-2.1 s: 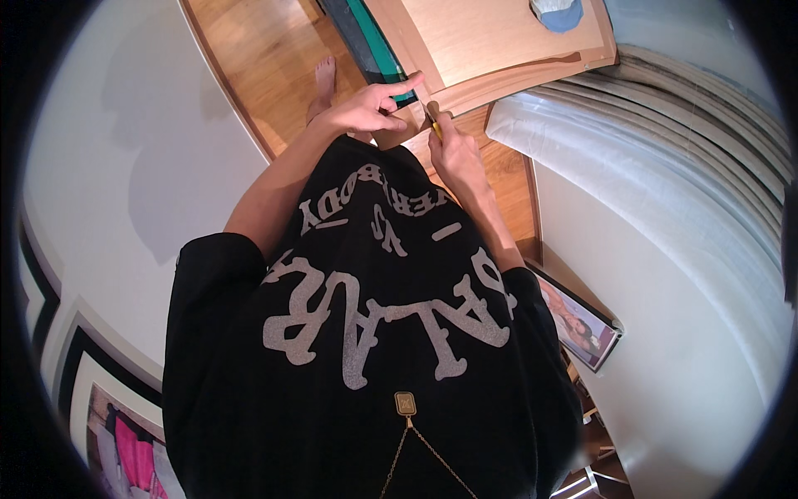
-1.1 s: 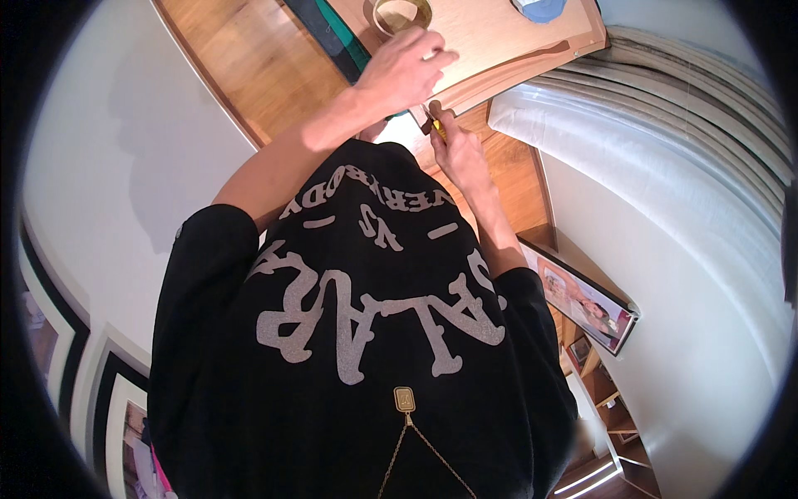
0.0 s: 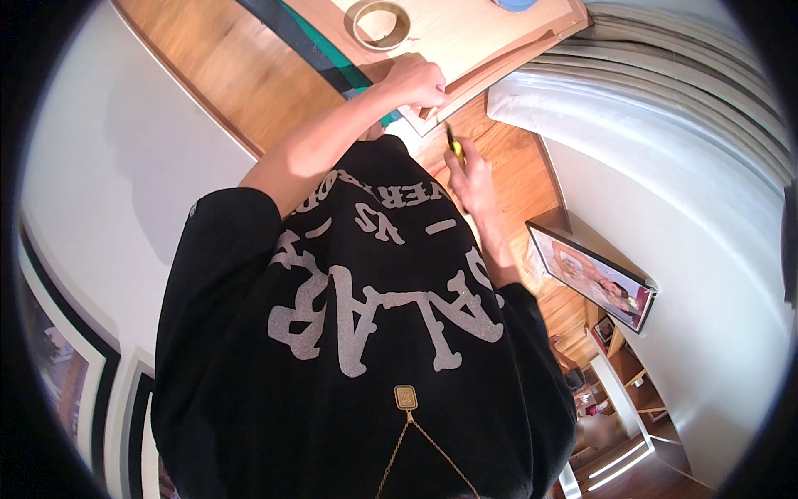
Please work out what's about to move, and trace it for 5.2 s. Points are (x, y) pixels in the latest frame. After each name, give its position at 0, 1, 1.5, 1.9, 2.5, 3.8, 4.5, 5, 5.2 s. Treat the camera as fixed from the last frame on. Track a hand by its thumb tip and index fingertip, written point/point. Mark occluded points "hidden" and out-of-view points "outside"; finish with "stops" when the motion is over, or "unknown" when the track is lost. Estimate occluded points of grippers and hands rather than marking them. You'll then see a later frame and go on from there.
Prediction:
yellow utility knife: (456, 148) (435, 151) (433, 146) (450, 151) outside stops
blue and white cloth pad: (515, 4) (515, 4) (515, 4) (515, 4) outside (470, 100) (552, 36) (448, 108) (473, 89)
left hand: (440, 102)/(431, 100) (422, 110)/(419, 106) (422, 105)/(420, 102) (422, 110)/(420, 106) (445, 106)/(432, 97) (449, 81)/(435, 81) (444, 82)/(430, 83) (451, 76)/(435, 77) (451, 79)/(435, 81)
right hand: (451, 154)/(451, 143) (432, 157)/(436, 145) (431, 154)/(436, 144) (454, 160)/(455, 144) outside (448, 101)/(458, 106) (543, 32)/(549, 34) (425, 120)/(427, 114) (447, 105)/(448, 103)

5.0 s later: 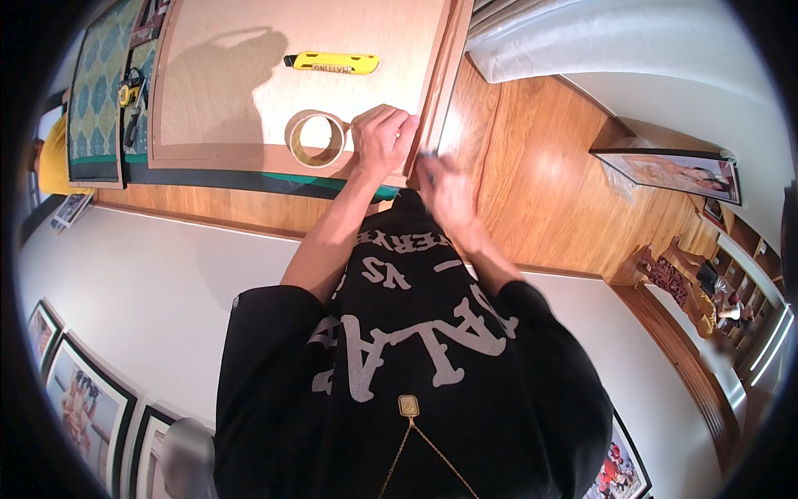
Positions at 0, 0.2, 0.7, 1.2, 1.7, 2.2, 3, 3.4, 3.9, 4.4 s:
brown tape roll: (317, 140) (317, 140) (317, 140) (317, 140) (317, 140) (317, 140) (317, 140) (317, 140) (247, 121) (180, 144)
blue and white cloth pad: (428, 160) (438, 124) (431, 143) (425, 161) (444, 33) outside (450, 4) (402, 172) (310, 116) (274, 124)
left hand: (415, 116)/(404, 126) (416, 120)/(406, 130) (411, 117)/(404, 127) (407, 120)/(401, 126) (403, 119)/(400, 127) (406, 121)/(400, 126) (400, 117)/(399, 120) (420, 117)/(412, 96) (256, 150)/(253, 87) (175, 116)/(178, 119)
right hand: (424, 166)/(422, 159) (433, 138)/(433, 136) (430, 160)/(425, 150) (420, 176)/(419, 170) (444, 50)/(443, 46) (452, 2)/(453, 1) (447, 16)/(443, 14) (403, 185)/(405, 175) (302, 112)/(306, 92) (177, 172)/(183, 157)

